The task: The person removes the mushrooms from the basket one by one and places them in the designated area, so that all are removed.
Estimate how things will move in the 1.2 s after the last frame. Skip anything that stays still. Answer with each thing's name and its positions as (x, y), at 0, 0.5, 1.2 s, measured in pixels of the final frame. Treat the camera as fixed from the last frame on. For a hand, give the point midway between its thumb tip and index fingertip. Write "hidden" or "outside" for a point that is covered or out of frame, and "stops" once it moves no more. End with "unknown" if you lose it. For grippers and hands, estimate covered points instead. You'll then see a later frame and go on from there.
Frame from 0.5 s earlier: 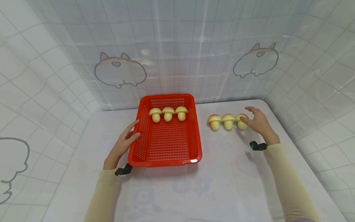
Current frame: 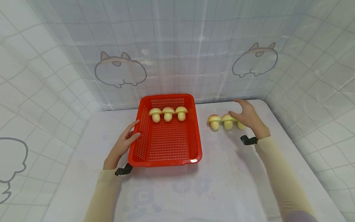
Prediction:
right hand: (229, 106) (210, 100) (182, 99)

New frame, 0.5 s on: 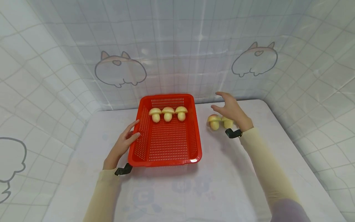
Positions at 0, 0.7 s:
right hand: (210, 100) (182, 98)

